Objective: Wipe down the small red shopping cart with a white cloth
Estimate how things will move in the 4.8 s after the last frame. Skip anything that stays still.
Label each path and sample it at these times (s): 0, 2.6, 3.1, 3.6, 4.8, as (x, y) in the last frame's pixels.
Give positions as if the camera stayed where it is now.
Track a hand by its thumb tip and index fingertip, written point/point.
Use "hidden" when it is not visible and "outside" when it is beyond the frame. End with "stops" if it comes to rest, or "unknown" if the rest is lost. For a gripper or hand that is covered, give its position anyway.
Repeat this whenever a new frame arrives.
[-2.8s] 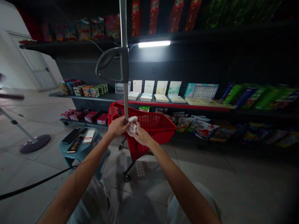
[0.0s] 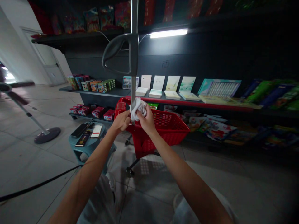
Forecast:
small red shopping cart: (150, 129) (148, 126) (148, 126) (148, 126) (146, 123)
white cloth: (137, 109) (168, 132) stops
right hand: (137, 111)/(139, 103) (170, 134)/(168, 129) (171, 134)/(168, 129) (170, 133)/(169, 131) (171, 136)/(165, 130)

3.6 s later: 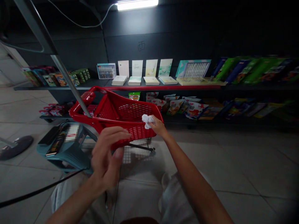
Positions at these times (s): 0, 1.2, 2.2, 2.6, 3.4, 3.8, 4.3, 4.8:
small red shopping cart: (121, 117) (122, 116) (124, 117) (128, 117) (126, 116) (125, 115) stops
white cloth: (147, 121) (146, 123) (132, 120) (123, 127) (112, 126) (109, 127) (111, 127) (111, 123)
left hand: (122, 141)/(127, 130) (116, 122)/(116, 119) (106, 122)/(100, 121) (113, 126)/(105, 124) (106, 125)/(109, 125) (105, 125)/(111, 129) stops
right hand: (149, 122)/(147, 120) (150, 125)/(144, 120) (134, 128)/(129, 121) (122, 134)/(116, 129) (115, 134)/(110, 125) (109, 134)/(105, 123) (110, 134)/(106, 123) (113, 131)/(108, 120)

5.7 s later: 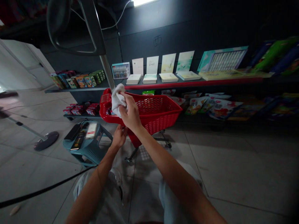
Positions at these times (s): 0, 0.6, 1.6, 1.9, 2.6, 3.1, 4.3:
small red shopping cart: (143, 115) (142, 116) (139, 118) (138, 119) (141, 117) stops
white cloth: (118, 101) (123, 116) (160, 116) (177, 116) (172, 122) (150, 127) (136, 134)
left hand: (127, 129)/(128, 126) (125, 129)/(126, 125) (121, 127)/(122, 126) (121, 126)/(121, 127) (129, 130)/(127, 127) (131, 130)/(127, 125) (127, 130)/(127, 127)
right hand: (123, 108)/(120, 97) (127, 119)/(121, 110) (166, 119)/(160, 114) (181, 121)/(176, 113) (170, 123)/(172, 120) (146, 128)/(149, 126) (141, 140)/(138, 135)

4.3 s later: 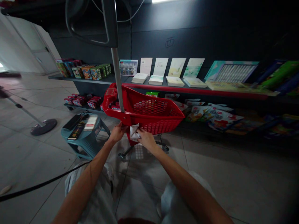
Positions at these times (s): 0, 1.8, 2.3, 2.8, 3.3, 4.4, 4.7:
white cloth: (135, 132) hidden (136, 131) (132, 143) (142, 138) (171, 118) (168, 117)
left hand: (127, 127)/(127, 124) (130, 125)/(126, 120) (127, 128)/(127, 123) (129, 128)/(126, 121) (131, 127)/(123, 120) stops

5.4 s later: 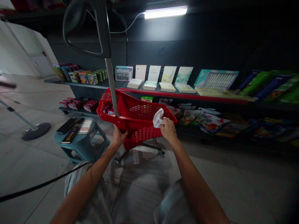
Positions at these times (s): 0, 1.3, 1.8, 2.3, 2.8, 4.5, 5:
white cloth: (158, 118) (156, 121) (157, 124) (159, 126) (157, 131) (137, 137) (134, 141)
left hand: (127, 130)/(118, 121) (122, 128)/(114, 122) (125, 132)/(111, 126) (126, 130)/(114, 126) (131, 133)/(122, 127) (130, 127)/(120, 120) unknown
right hand: (162, 124)/(160, 120) (158, 127)/(158, 123) (160, 127)/(161, 125) (162, 127)/(163, 127) (159, 129)/(159, 135) (137, 145)/(135, 137) (137, 149)/(133, 144)

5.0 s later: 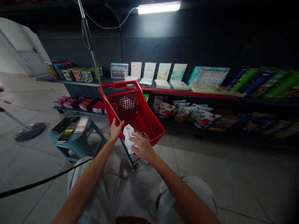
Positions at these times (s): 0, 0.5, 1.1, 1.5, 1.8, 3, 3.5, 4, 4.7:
small red shopping cart: (132, 114) (133, 114) (132, 114) (132, 115) (131, 116) (126, 121) (127, 122) (130, 125) (136, 131)
white cloth: (129, 138) (128, 142) (129, 139) (128, 141) (131, 143) (141, 142) (143, 141) (144, 132) (148, 131)
right hand: (132, 146)/(128, 141) (129, 148)/(130, 142) (132, 147)/(129, 143) (133, 147)/(130, 144) (137, 147)/(133, 144) (149, 142)/(143, 141) (149, 140)/(142, 137) (150, 134)/(144, 126) (153, 131)/(147, 127)

